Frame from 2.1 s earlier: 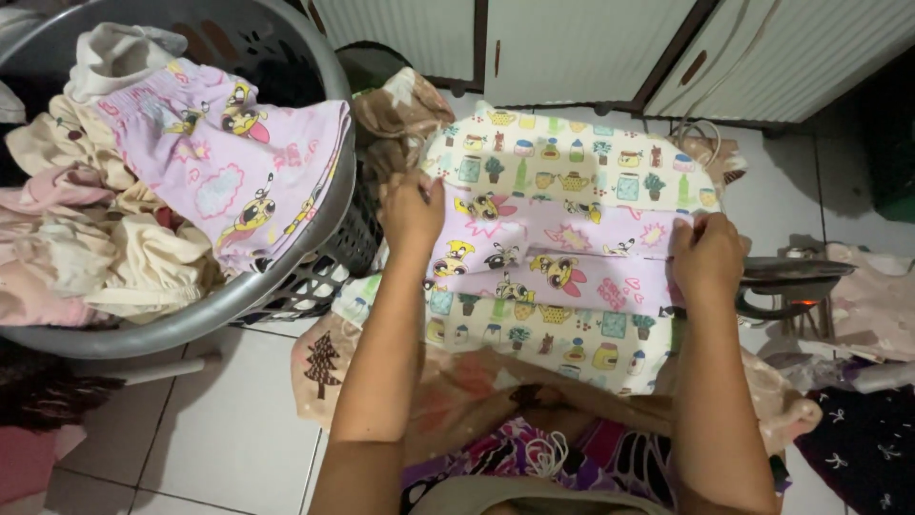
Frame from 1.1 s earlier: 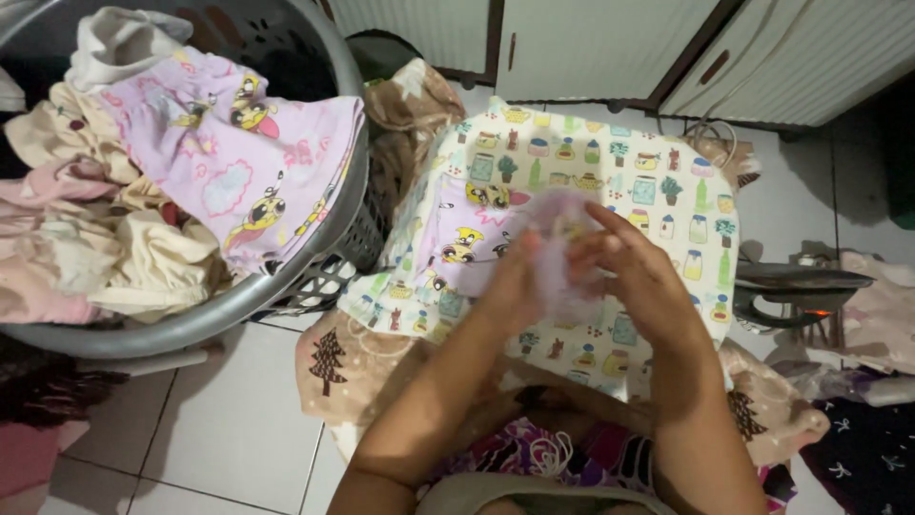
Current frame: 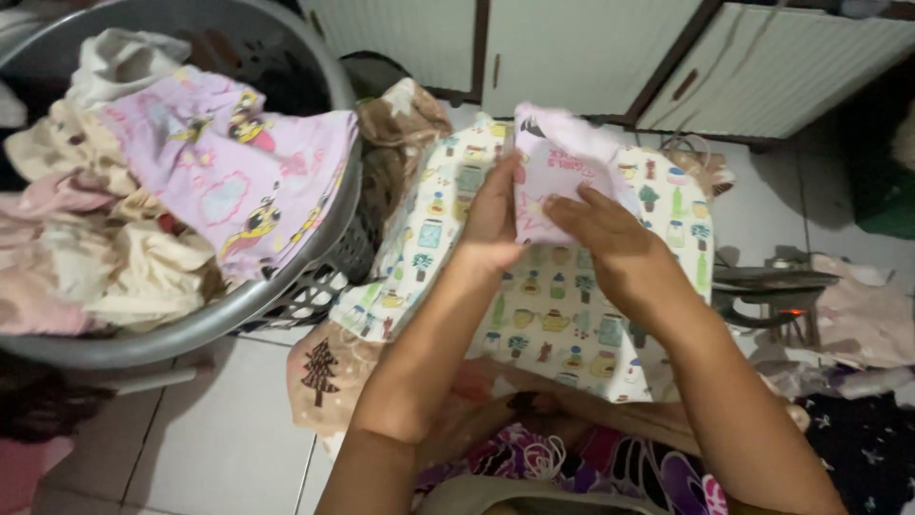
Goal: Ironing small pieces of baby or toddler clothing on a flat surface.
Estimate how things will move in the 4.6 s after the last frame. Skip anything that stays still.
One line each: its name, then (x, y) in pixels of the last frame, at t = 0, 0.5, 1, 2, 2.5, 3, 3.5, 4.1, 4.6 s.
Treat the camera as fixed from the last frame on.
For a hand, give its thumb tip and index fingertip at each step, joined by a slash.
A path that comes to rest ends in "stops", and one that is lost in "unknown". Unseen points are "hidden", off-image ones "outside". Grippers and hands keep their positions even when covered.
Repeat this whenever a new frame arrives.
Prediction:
lilac cartoon-print shirt: (563, 175) (569, 224) (569, 224) (569, 224) (569, 224) (575, 217) (588, 211) (610, 220) outside
black and silver clothes iron: (769, 292) (769, 292) (772, 283) (547, 234) (647, 242) (778, 237) (780, 286) (859, 290) (859, 290)
left hand: (514, 158)/(545, 161) (513, 284)/(512, 274) (518, 277)/(518, 272) (489, 271)/(499, 267) (561, 212)/(543, 168) (526, 226)/(499, 192) (547, 230)/(542, 215) (582, 241)/(577, 217) outside
right hand: (598, 242)/(556, 200) (769, 359)/(800, 361) (756, 314)/(785, 297) (533, 196)/(530, 180) (642, 212)/(652, 195) (787, 255)/(795, 232) (740, 301)/(756, 292) (743, 312)/(734, 310) outside

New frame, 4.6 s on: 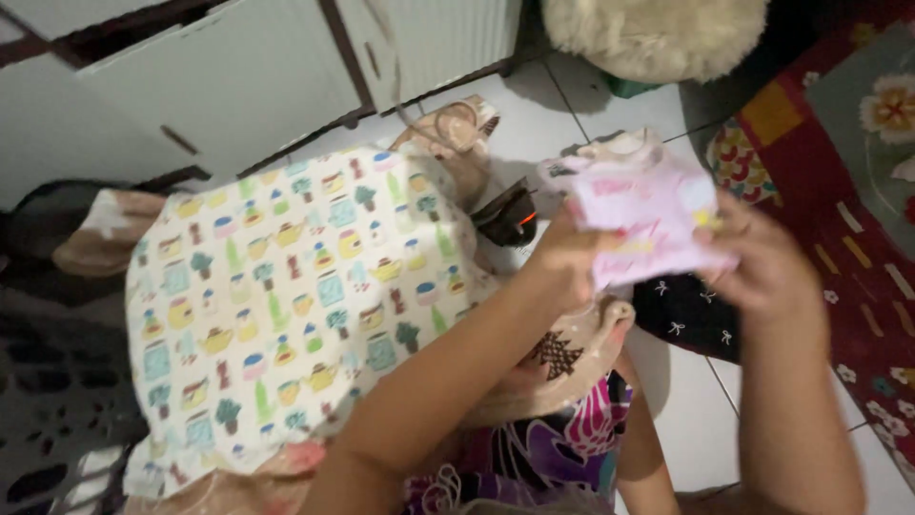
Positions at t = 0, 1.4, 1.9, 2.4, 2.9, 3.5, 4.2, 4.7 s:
lilac cartoon-print shirt: (646, 222) (602, 196) stops
lilac cartoon-print shorts: outside outside outside (248, 264) (305, 291) (233, 180) (255, 303) (255, 303)
clear spray bottle with purple nozzle: (614, 263) (614, 263) (614, 263) (614, 263) (614, 263) (614, 263) (614, 263) (646, 265)
left hand: (624, 236)/(613, 192) (609, 266)/(614, 253) (87, 315)/(56, 292) outside (374, 358)/(349, 331) (90, 215)/(10, 168) (362, 387)/(356, 355) (340, 403)/(342, 371)
right hand: (699, 235)/(671, 188) (663, 170)/(680, 153) (268, 297)/(250, 269) (252, 318)/(241, 297) (391, 316)/(377, 284) (301, 126)/(292, 82) (615, 264)/(658, 264) (639, 238)/(674, 213)

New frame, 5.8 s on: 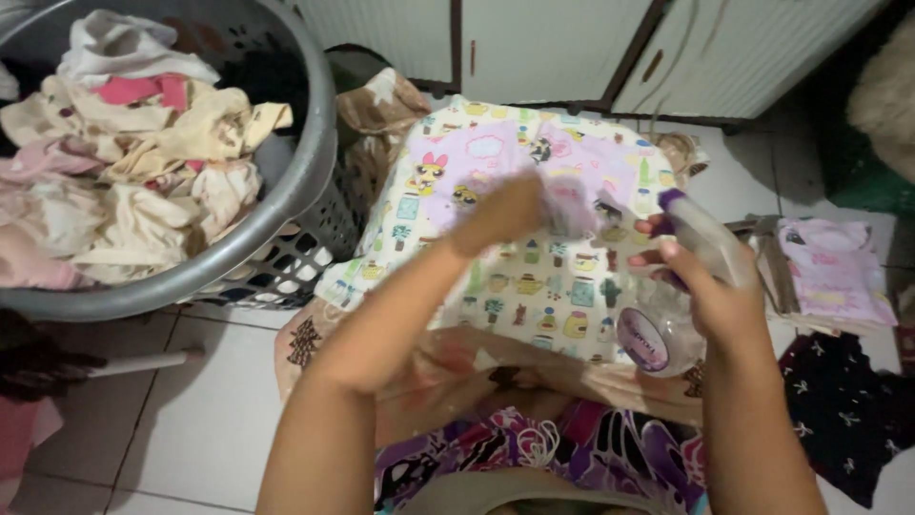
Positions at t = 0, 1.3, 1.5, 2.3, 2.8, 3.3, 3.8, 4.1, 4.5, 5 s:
lilac cartoon-print shorts: (518, 179) (606, 174) (652, 163) (585, 58) (536, 197) (513, 210) (516, 201) (503, 190) (505, 195) (498, 182)
black and silver clothes iron: (734, 249) (734, 249) (734, 249) (734, 249) (734, 249) (716, 268) (701, 167) (553, 235) (575, 209) (523, 222)
clear spray bottle with purple nozzle: (686, 293) (825, 333) (807, 343) (790, 324) (770, 300) stops
left hand: (550, 199)/(548, 199) (661, 117)/(645, 103) (681, 109)/(676, 93) unknown
right hand: (659, 249)/(654, 209) (815, 314)/(881, 310) (806, 323)/(855, 327) (790, 91)/(789, 76) (634, 286)/(636, 267) (698, 289)/(715, 280) (719, 190)/(748, 168) (563, 247)/(582, 225) (582, 214)/(602, 188) (526, 237)/(546, 221)

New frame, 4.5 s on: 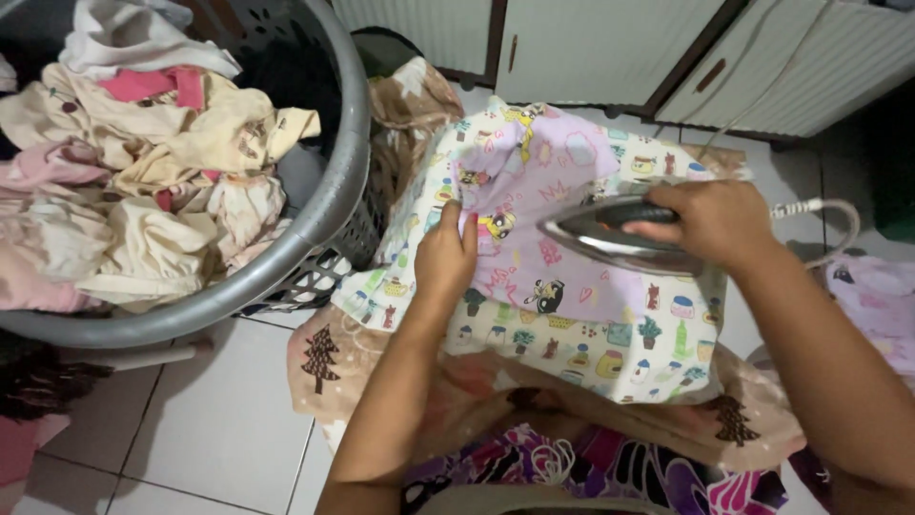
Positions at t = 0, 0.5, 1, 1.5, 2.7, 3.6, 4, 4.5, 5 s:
lilac cartoon-print shorts: (546, 207) (539, 192) (541, 201) (539, 197) (537, 201) (539, 200) (563, 206) (571, 203) (605, 201)
black and silver clothes iron: (629, 236) (575, 255) (595, 251) (565, 276) (561, 244) (608, 258) (768, 226) (785, 285) (813, 284)
left hand: (474, 213)/(460, 204) (472, 229)/(452, 231) (474, 243)/(459, 244) (470, 242)/(458, 245) (465, 210)/(452, 218) (474, 226)/(458, 233) (462, 243)/(472, 221) (498, 259)/(513, 234) (580, 207)/(577, 180)
right hand: (631, 235)/(653, 204) (569, 259)/(589, 239) (585, 235)/(623, 226) (563, 277)/(593, 256) (553, 244)/(579, 222) (604, 247)/(634, 241) (781, 216)/(811, 207) (770, 300)/(799, 285) (764, 306)/(807, 297)

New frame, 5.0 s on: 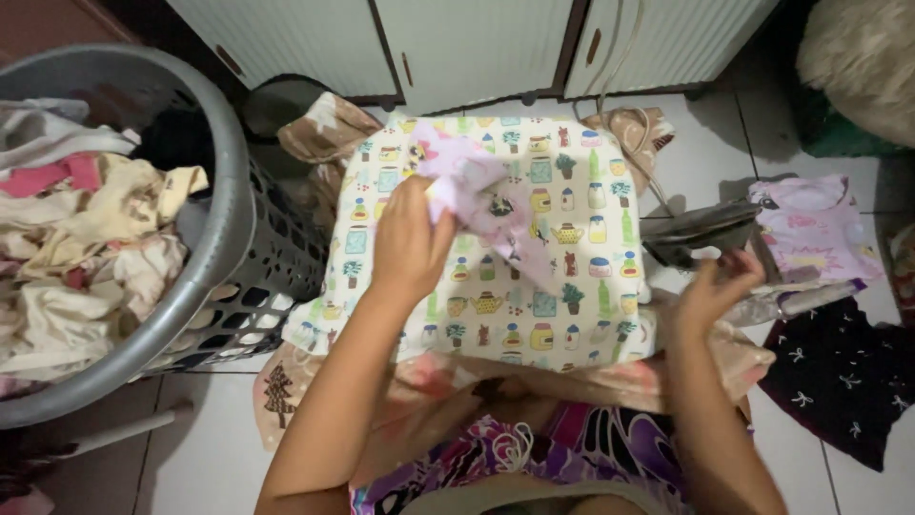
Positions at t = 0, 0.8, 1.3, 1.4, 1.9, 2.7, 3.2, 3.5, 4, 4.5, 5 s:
lilac cartoon-print shorts: (479, 200) (446, 307) (493, 272) (491, 272) (496, 280) (484, 286) (481, 283) (485, 277) (473, 290) (481, 283) (479, 284)
black and silver clothes iron: (701, 233) (701, 233) (701, 233) (701, 233) (683, 221) (480, 232) (467, 235) (529, 311) (472, 241) (474, 275) (502, 299)
left hand: (445, 212)/(435, 188) (414, 266)/(427, 251) (426, 200)/(419, 210) (425, 205)/(416, 213) (417, 213)/(405, 207) (408, 202)/(404, 209) (409, 203)/(404, 208) (415, 230)/(397, 238) (398, 238)/(387, 244) (403, 211)/(397, 209) (403, 210)/(397, 213)
right hand: (682, 262)/(715, 245) (614, 306)/(600, 287) (691, 239)/(712, 247) (719, 277)/(740, 284) (705, 235)/(734, 221) (497, 223)/(520, 203) (478, 227)/(507, 209) (555, 313)/(577, 286) (481, 238)/(503, 219) (485, 274)/(515, 258) (501, 289)/(530, 271)

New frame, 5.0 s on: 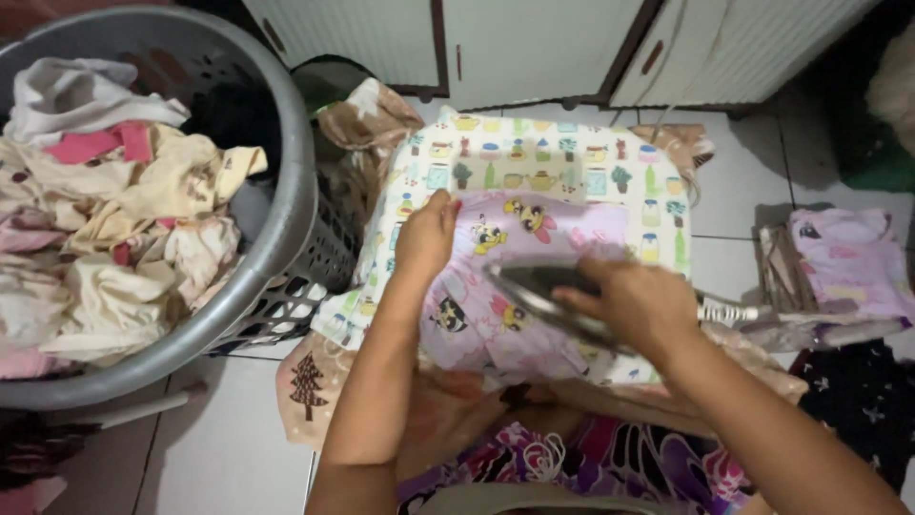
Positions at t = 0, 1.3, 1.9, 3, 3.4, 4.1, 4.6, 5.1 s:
lilac cartoon-print shorts: (522, 283) (574, 247) (587, 143) (533, 222) (533, 224) (529, 208) (525, 202) (519, 204)
black and silver clothes iron: (569, 303) (740, 260) (747, 259) (747, 259) (740, 241) (648, 213) (537, 214) (626, 268)
left hand: (457, 202)/(448, 204) (567, 201)/(578, 186) (578, 71)/(584, 57) (528, 204)/(562, 179) (518, 180)/(550, 149) (463, 196)/(441, 190) (458, 217)/(440, 209) (462, 257)/(442, 256)
right hand: (559, 292)/(587, 276) (730, 285)/(762, 263) (662, 210)/(627, 183) (746, 296)/(773, 285) (746, 261)/(771, 250) (643, 195)/(643, 170) (534, 214)/(527, 181) (621, 271)/(617, 243)

